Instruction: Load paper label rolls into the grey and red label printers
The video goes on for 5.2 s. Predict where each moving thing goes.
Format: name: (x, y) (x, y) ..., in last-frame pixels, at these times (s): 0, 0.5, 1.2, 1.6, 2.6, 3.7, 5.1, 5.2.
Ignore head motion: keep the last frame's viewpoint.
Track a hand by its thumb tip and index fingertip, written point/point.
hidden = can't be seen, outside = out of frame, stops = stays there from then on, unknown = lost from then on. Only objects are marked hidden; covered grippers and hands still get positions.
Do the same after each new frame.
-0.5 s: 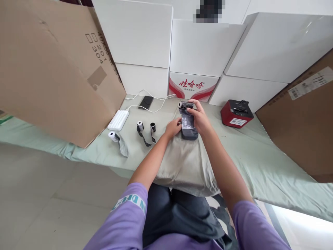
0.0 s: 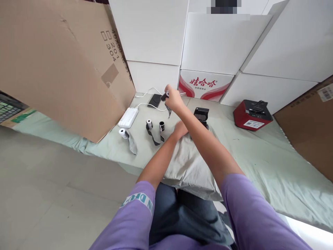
grey label printer: (201, 121) (201, 121) (201, 121) (201, 121) (201, 121) (203, 131) (200, 129) (207, 129)
thin label roll with black tail: (166, 96) (155, 107) (165, 113) stops
white label roll with grey tail: (124, 133) (124, 133) (203, 111) (202, 120) (199, 125) hidden hidden hidden
right hand: (165, 99)/(163, 93) (153, 111)/(152, 109) (195, 115)/(199, 112) (203, 123)/(203, 119) (210, 122)/(209, 120) (204, 124)/(202, 120) (188, 132)/(205, 125) (199, 133)/(210, 128)

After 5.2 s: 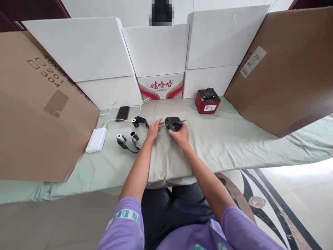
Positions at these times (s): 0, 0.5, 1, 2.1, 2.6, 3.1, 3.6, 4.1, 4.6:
grey label printer: (174, 124) (217, 121) stops
red label printer: (208, 101) (208, 101) (208, 101) (174, 116) (172, 127) stops
right hand: (171, 129)/(178, 122) (213, 125)/(221, 120) (218, 94)/(228, 88) (171, 127)/(178, 111) (174, 129)/(180, 120) (181, 114)/(175, 115) stops

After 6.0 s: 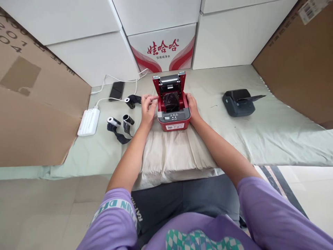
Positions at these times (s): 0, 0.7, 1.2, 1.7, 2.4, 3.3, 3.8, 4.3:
thin label roll with black tail: (130, 102) (130, 102) (130, 102) (130, 102) (124, 85) (168, 106) (170, 108) hidden
dark label roll with black tail: (171, 101) (170, 99) (90, 113) (97, 134) stops

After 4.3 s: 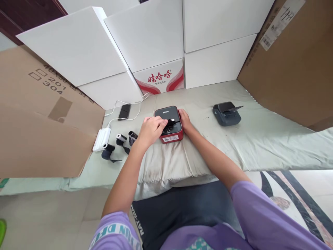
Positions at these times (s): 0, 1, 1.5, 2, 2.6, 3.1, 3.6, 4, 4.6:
grey label printer: (227, 115) (227, 115) (227, 115) (227, 115) (192, 113) (170, 125) stops
red label printer: (170, 124) (172, 120) (209, 80) (214, 88) (211, 89) stops
left hand: (165, 119)/(167, 127) (175, 135)/(168, 121) (213, 95)/(198, 79) (214, 102)/(200, 93) (195, 126)/(187, 102) (173, 136)/(163, 118) (172, 136)/(162, 120) (172, 136)/(164, 121) (171, 135)/(165, 122)
right hand: (180, 107)/(175, 112) (178, 132)/(178, 114) (215, 91)/(214, 76) (228, 95)/(227, 89) (206, 105)/(195, 105) unknown

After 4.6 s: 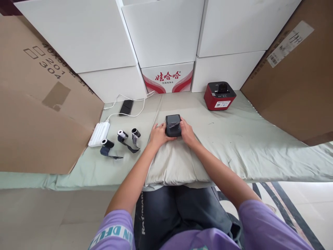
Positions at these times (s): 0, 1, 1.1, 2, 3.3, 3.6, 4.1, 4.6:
white label roll with grey tail: hidden hidden hidden (174, 120) (174, 120) (172, 121) (175, 101) (142, 109)
right hand: (180, 120)/(177, 116) (183, 119)/(178, 116) (182, 119)/(178, 115) (180, 104)/(178, 105) unknown

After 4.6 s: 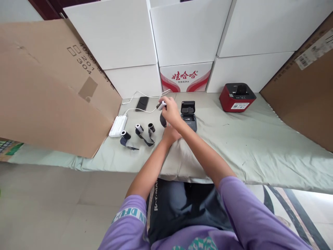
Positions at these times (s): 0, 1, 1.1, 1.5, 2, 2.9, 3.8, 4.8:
grey label printer: (189, 120) (189, 120) (189, 120) (189, 120) (189, 122) (189, 123) (227, 123) (249, 129)
white label roll with grey tail: (161, 106) (153, 115) stops
white label roll with black tail: (139, 129) (145, 116) (165, 108) (188, 115) (187, 118) hidden hidden hidden
left hand: (184, 131)/(182, 121) (186, 132)/(181, 120) (187, 133)/(182, 121) (186, 134)/(183, 118) (186, 133)/(182, 119) (186, 134)/(184, 118) (225, 137)/(217, 115) (235, 95)/(229, 94)
right hand: (165, 107)/(158, 101) (145, 120)/(141, 115) (162, 111)/(159, 104) (188, 115)/(186, 113) (188, 108)/(186, 103) (189, 120)/(189, 114) (242, 110)/(230, 110) (238, 106)/(241, 96)

